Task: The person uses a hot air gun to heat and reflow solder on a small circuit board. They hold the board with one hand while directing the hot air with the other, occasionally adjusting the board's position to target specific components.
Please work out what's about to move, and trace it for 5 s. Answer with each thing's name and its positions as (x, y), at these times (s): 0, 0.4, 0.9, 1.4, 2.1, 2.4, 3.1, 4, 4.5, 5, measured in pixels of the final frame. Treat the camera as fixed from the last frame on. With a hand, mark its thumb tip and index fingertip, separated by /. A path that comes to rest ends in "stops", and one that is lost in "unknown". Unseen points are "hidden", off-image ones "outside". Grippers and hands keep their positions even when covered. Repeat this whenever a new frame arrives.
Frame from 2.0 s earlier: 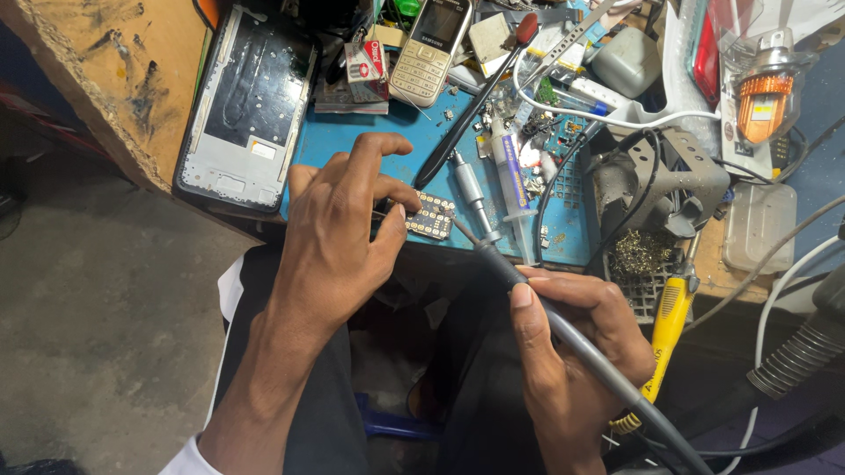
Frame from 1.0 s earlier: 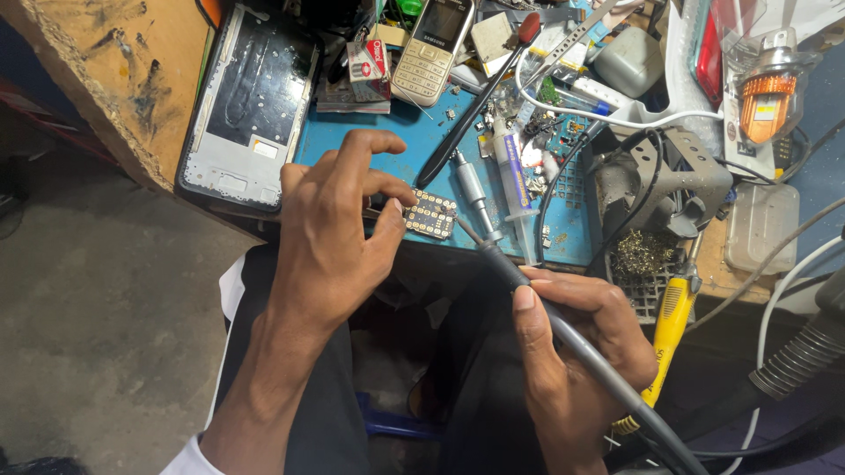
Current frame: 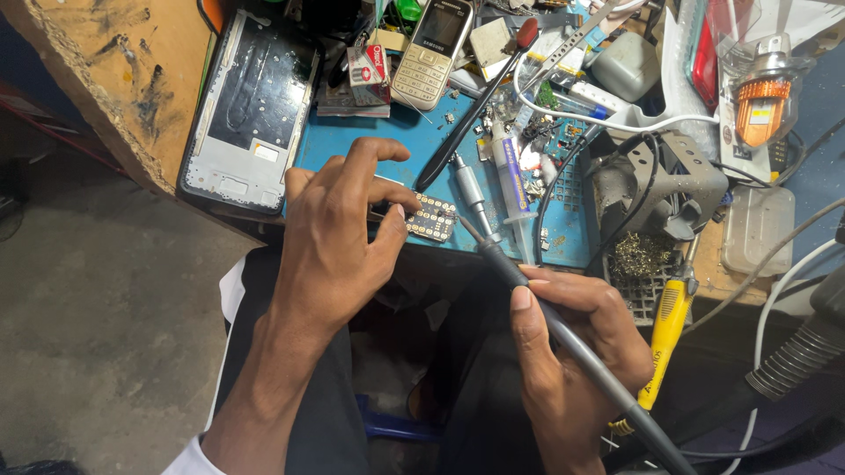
left hand: (405, 207)/(400, 155) (403, 204)/(398, 152) (426, 215)/(427, 163) (437, 221)/(439, 159) (430, 215)/(429, 145) (426, 222)/(418, 145) (450, 240)/(446, 207) stops
right hand: (524, 290)/(537, 287) (526, 293)/(539, 290) (536, 294)/(548, 292) (540, 295)/(553, 292) (543, 296)/(556, 290) (529, 295)/(547, 286) (551, 296)/(569, 287) stops

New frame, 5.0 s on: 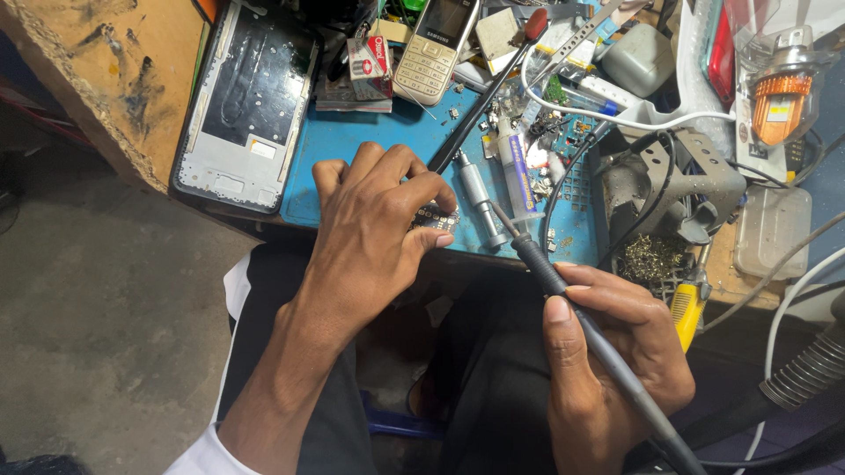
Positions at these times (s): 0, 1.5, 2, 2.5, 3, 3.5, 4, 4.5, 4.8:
left hand: (454, 239)/(451, 209) (454, 240)/(451, 211) (454, 240)/(451, 210) (442, 223)/(434, 204) (448, 234)/(420, 129) (448, 235)/(413, 123) (459, 245)/(412, 120) (461, 245)/(413, 120) (457, 240)/(423, 141)

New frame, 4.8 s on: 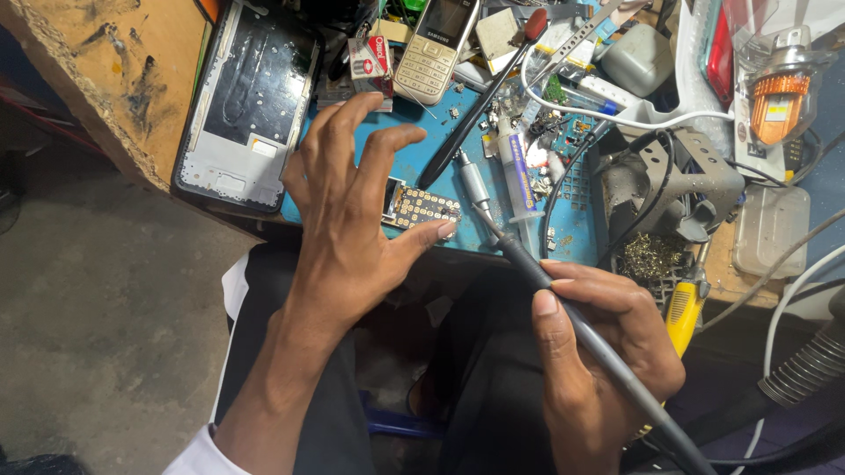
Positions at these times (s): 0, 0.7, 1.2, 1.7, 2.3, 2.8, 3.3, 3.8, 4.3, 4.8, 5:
left hand: (456, 238)/(422, 140) (445, 248)/(433, 174) (445, 247)/(432, 167) (445, 246)/(432, 165) (445, 247)/(432, 164) (446, 246)/(434, 165) (446, 243)/(433, 169) (436, 219)/(427, 209) (458, 253)/(446, 212) (456, 250)/(445, 220) (457, 251)/(446, 221)
right hand: (550, 294)/(564, 285) (528, 285)/(542, 276) (528, 287)/(540, 279) (530, 290)/(541, 281) (528, 289)/(542, 280) (526, 287)/(540, 278) (532, 289)/(542, 280) (537, 288)/(550, 280) (552, 294)/(565, 288) (557, 297)/(572, 291) (560, 297)/(573, 288)

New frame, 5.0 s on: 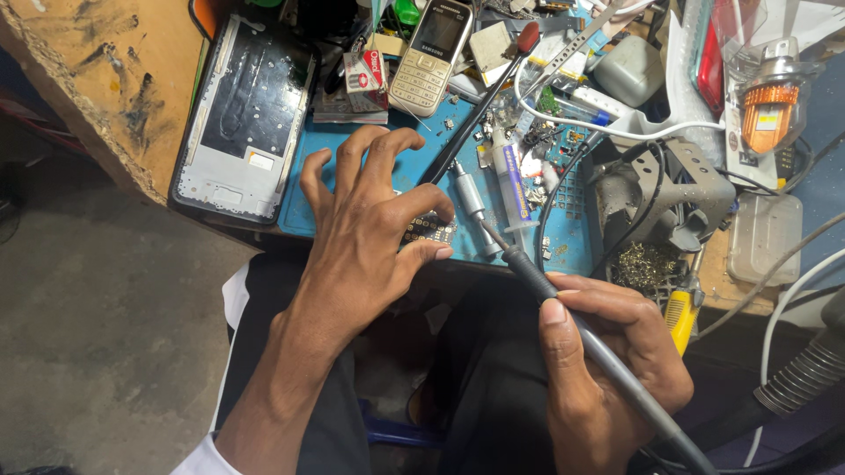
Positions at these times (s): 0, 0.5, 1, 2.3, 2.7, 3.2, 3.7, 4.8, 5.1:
left hand: (454, 259)/(443, 229) (453, 257)/(444, 230) (451, 264)/(440, 210) (447, 259)/(437, 191) (448, 257)/(438, 193) (445, 258)/(434, 204) (438, 231)/(432, 213) (445, 222)/(438, 211) (437, 217)/(438, 202)
right hand: (556, 305)/(570, 296) (556, 305)/(572, 296) (531, 296)/(541, 280) (519, 288)/(536, 269) (520, 288)/(536, 272) (525, 289)/(543, 270) (528, 294)/(544, 274) (542, 298)/(558, 278) (545, 298)/(562, 281)

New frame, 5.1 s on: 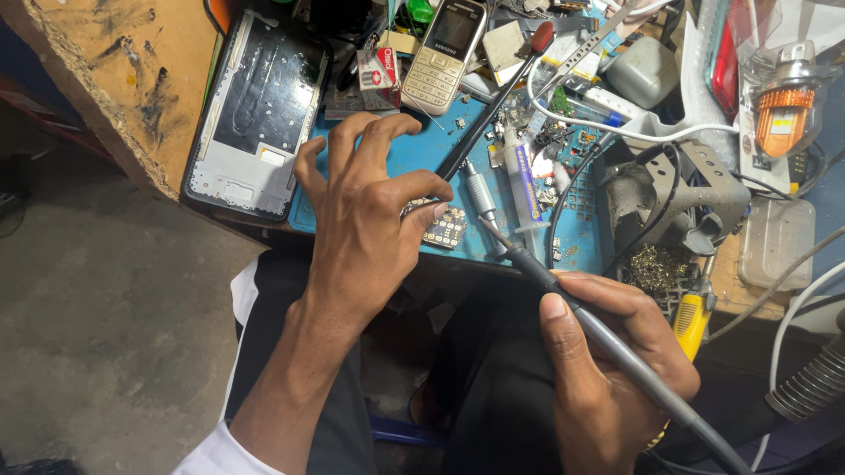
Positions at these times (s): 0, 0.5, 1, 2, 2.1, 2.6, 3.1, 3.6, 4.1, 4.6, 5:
left hand: (446, 216)/(447, 201) (455, 223)/(445, 215) (452, 219)/(444, 214) (422, 190)/(400, 168) (424, 190)/(396, 165) (428, 189)/(391, 158) (439, 201)/(401, 168) (440, 206)/(436, 187) (455, 206)/(431, 172) (455, 207)/(438, 166) (461, 211)/(433, 171)
right hand: (555, 299)/(572, 282) (561, 300)/(578, 283) (565, 300)/(582, 283) (570, 302)/(588, 284) (570, 302)/(588, 284) (570, 302)/(588, 284) (570, 302)/(589, 284) (572, 302)/(591, 284) (571, 305)/(588, 287) (569, 303)/(586, 286) (564, 303)/(579, 286)

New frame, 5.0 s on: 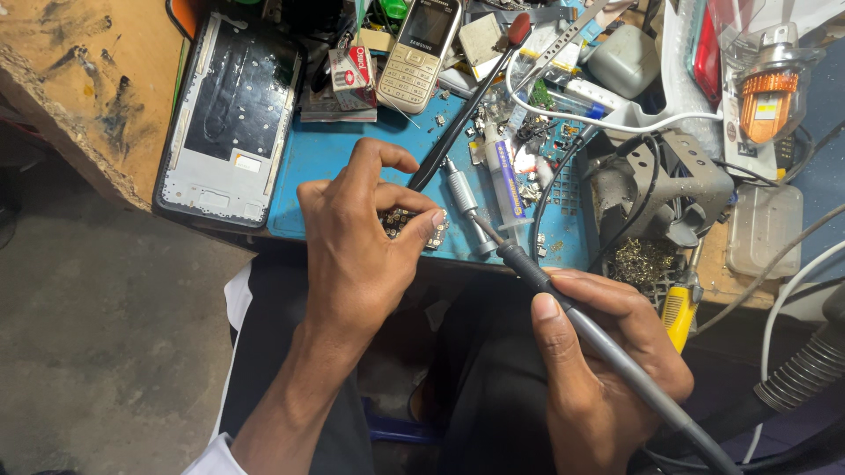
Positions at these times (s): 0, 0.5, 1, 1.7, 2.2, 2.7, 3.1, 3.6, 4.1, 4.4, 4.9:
dark grey soldering iron: (606, 346) (603, 346) (604, 346) (566, 321) stops
left hand: (442, 211)/(409, 171) (439, 205)/(408, 173) (443, 204)/(415, 184) (477, 267)/(427, 236) (480, 271)/(457, 241) (487, 278)/(482, 256) (485, 277)/(477, 262) (483, 278)/(475, 263) (488, 286)/(476, 265) (489, 282)/(476, 265) (489, 279)/(476, 262)
right hand: (548, 301)/(563, 284) (544, 304)/(558, 284) (546, 298)/(562, 280) (478, 283)/(509, 250) (489, 278)/(509, 266) (488, 279)/(508, 264) (488, 281)/(511, 263) (489, 277)/(516, 265) stops

